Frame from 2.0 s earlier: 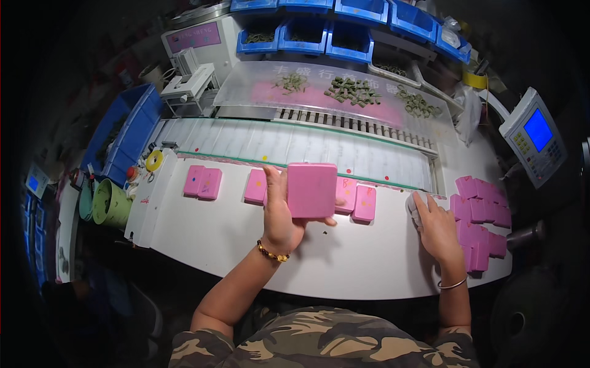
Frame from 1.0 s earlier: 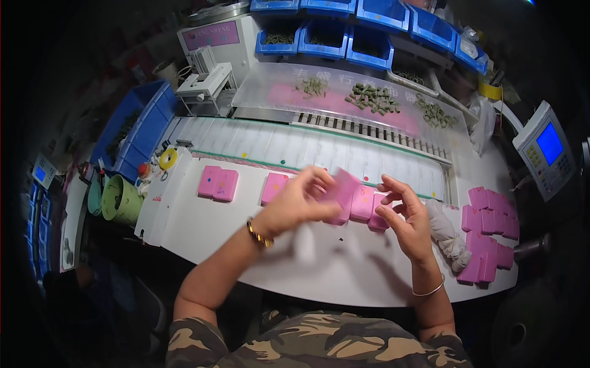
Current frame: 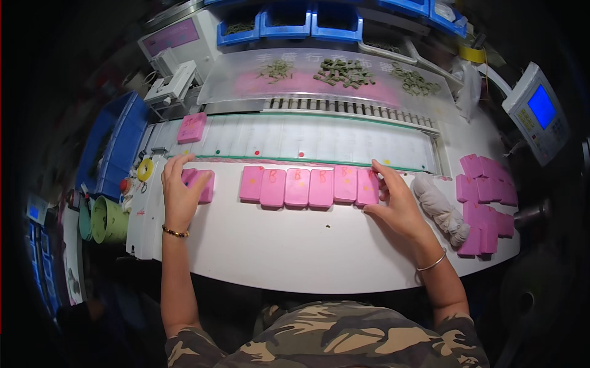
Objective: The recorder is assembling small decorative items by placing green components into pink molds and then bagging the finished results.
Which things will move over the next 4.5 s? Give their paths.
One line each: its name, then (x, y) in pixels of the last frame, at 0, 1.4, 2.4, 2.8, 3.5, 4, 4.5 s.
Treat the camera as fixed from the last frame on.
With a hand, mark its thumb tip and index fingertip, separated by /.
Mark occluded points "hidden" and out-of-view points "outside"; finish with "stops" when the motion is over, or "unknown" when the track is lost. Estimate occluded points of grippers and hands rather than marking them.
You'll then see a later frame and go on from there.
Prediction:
knotted grey cloth bundle: (441, 211) (441, 211) (441, 211) (432, 206) (491, 262) (467, 265) (484, 239)
pink mold with blue dot: (188, 178) (181, 178) hidden hidden (175, 174) stops
pink rubber mold: (205, 186) (192, 178) hidden hidden (188, 173) stops
pink mold with yellow dot: (252, 184) (204, 177) hidden hidden (203, 173) stops
pink mold marked 8: (273, 188) (222, 179) (233, 176) (227, 175) (219, 175) stops
pink mold marked 8: (297, 188) (241, 180) (255, 176) (249, 175) (239, 175) stops
pink mold marked 8: (321, 189) (261, 181) (280, 176) (272, 176) (261, 175) stops
pink mold marked 8 with yellow dot: (345, 184) (284, 178) (306, 180) (297, 178) (284, 175) stops
pink mold with orange markings: (367, 187) (302, 174) (306, 177) stops
pink rubber mold: (469, 243) (469, 243) (469, 243) (469, 243) (475, 242) (436, 254) (434, 219)
pink mold with red tick: (488, 239) (488, 239) (488, 239) (488, 239) (484, 238) (451, 243) (452, 209)
left hand: (207, 178)/(191, 155) (191, 196)/(171, 166) (220, 201)/(227, 147) (323, 212)/(356, 156) (457, 257)/(472, 241) (424, 268)/(436, 249) (424, 233)/(433, 214)
right hand: (368, 211)/(375, 164) (287, 207)/(290, 166) (314, 205)/(326, 159) (412, 212)/(426, 192) (495, 245)/(496, 240) (460, 257)/(467, 247) (481, 226)/(485, 219)

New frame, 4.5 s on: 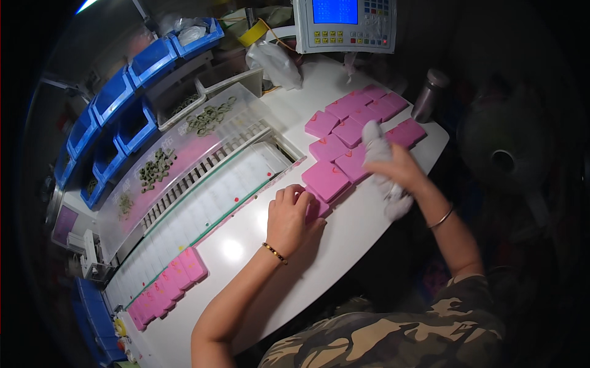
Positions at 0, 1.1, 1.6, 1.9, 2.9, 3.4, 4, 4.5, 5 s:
knotted grey cloth bundle: (386, 171) (417, 172) (298, 249) (270, 261) (308, 204) stops
pink rubber mold: (313, 206) (289, 259) (168, 337) (154, 342) (150, 346) stops
pink mold with red tick: (325, 181) (309, 243) (176, 327) (158, 334) stops
pink mold with red tick: (354, 165) (335, 218) (195, 313) (173, 322) stops
pink mold with red tick: hidden (357, 197) (213, 296) (189, 309) (179, 313) stops
pink mold with red tick: (406, 134) (381, 177) (240, 279) (211, 295) (213, 303) stops
pink mold with yellow interior: hidden hidden (267, 254) (242, 270) (214, 273) (219, 272) (226, 273) stops
left hand: (319, 222)/(310, 202) (319, 272)/(299, 243) (193, 344)/(173, 328) (170, 347)/(153, 330) (232, 276)/(204, 267) (216, 276)/(217, 262) (200, 262)/(209, 253) (203, 261)/(210, 251) (204, 258)/(213, 254)
right hand: (368, 168)/(372, 155) (397, 169)/(402, 149) (283, 265)/(282, 241) (254, 275)/(256, 252) (230, 275)/(213, 265) (236, 276)/(225, 273) (238, 260)/(232, 250) (240, 261)/(226, 253) (233, 266)/(225, 251)

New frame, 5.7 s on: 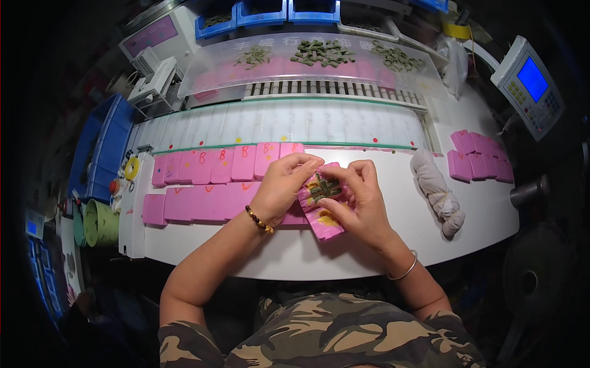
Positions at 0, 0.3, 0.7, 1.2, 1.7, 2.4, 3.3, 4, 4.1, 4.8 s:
pink mold with yellow interior: (324, 202) (324, 202) (324, 198) (324, 198) (326, 196) (334, 186) (326, 202) stops
green wax casting: (324, 190) (326, 191) (330, 195) (331, 194) (328, 198) (363, 181) (346, 186) (339, 185) (338, 190) (342, 189)
left hand: (315, 162)/(320, 162) (315, 163)/(320, 162) (325, 184)/(319, 173) (325, 184)/(320, 174) (324, 179)/(320, 167) (327, 183)/(329, 165) (320, 189)/(321, 187) (310, 187)/(310, 163) (318, 189)/(322, 172) (321, 200)/(319, 203)
right hand: (327, 201)/(331, 173) (323, 199)/(329, 182) (338, 187)/(342, 181) (339, 186)/(339, 183) (333, 194)/(334, 189) (372, 176)/(369, 172) (335, 194)/(338, 186) (328, 193)/(338, 167) (327, 198)/(335, 173) (336, 203)/(347, 173)

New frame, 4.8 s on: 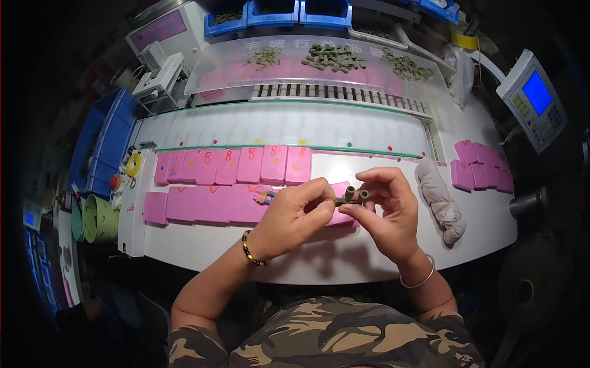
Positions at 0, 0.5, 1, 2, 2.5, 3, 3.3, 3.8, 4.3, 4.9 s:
green wax casting: (350, 196) (359, 181) (356, 183) (341, 192) (333, 189) (83, 148) hidden hidden hidden hidden
left hand: (329, 206)/(326, 208) (328, 181)/(325, 175) (350, 197)/(353, 179) (326, 189)/(331, 184) (316, 192)/(321, 181) (85, 139)/(77, 132) (204, 149)/(200, 134) (99, 155)/(94, 163) (105, 159)/(100, 166) (66, 128)/(73, 125)
right hand: (343, 210)/(355, 180) (362, 187)/(375, 156) (363, 184)/(363, 169) (354, 208)/(357, 207) (342, 199)/(344, 183) (358, 192)/(358, 180) (367, 204)/(368, 191) (379, 197)/(379, 186) (377, 186)/(376, 176) (384, 174)/(383, 165)

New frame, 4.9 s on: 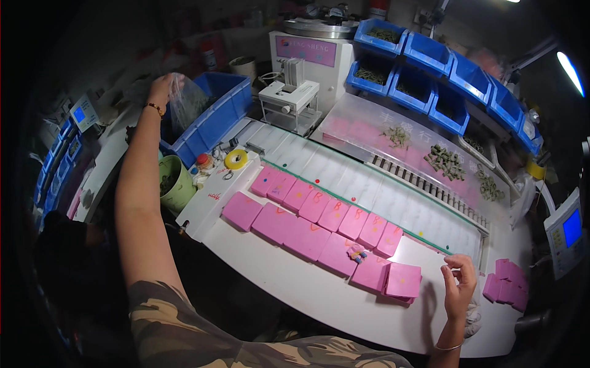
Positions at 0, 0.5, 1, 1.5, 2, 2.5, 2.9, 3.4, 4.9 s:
clear plastic bag of green pieces: (187, 103) (213, 76) (321, 209) (331, 220) (338, 227) (333, 230) (334, 233) (334, 233) (353, 218)
left hand: (172, 73)/(180, 77) (191, 29)/(209, 27) (339, 147)/(345, 157) (326, 226)/(333, 172) (310, 249)/(323, 215) (314, 270)/(322, 259) (316, 280)/(323, 270) (304, 282)/(311, 272) (287, 247)/(286, 240)
right hand: (445, 269)/(448, 262) (414, 229)/(413, 220) (352, 190)/(361, 161) (376, 196)/(375, 197) (382, 209)/(375, 217) (385, 220)/(380, 223) (388, 220)/(381, 223) (387, 220)/(380, 225) (417, 193)/(397, 175)

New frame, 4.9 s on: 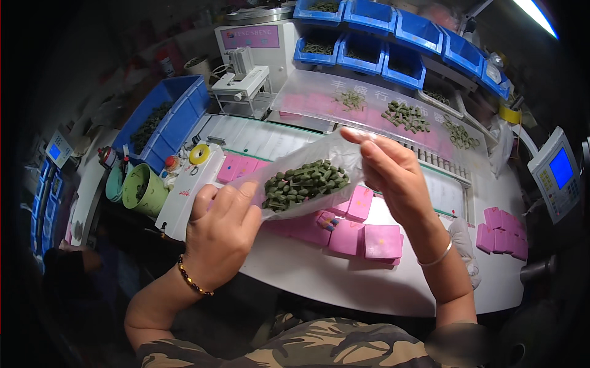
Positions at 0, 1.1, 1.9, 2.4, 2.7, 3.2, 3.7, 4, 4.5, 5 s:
clear plastic bag of green pieces: (304, 182) (494, 326) outside (475, 359) (481, 359) (485, 344) (479, 355) (479, 356) (484, 351) (512, 316)
left hand: (252, 225)/(247, 217) (447, 301)/(458, 297) (386, 305)/(406, 315) (377, 304)/(401, 309) (373, 304)/(400, 309) (372, 306)/(398, 310) (372, 306)/(398, 311) (367, 302)/(391, 307) (365, 301)/(389, 305) (381, 304)/(400, 297)
right hand: (364, 144)/(342, 132) (506, 342)/(517, 322) outside outside outside/(509, 358) (496, 362)/(511, 341) (492, 366)/(505, 350) (493, 367)/(504, 352) (501, 366)/(508, 349) (543, 325)/(550, 308)

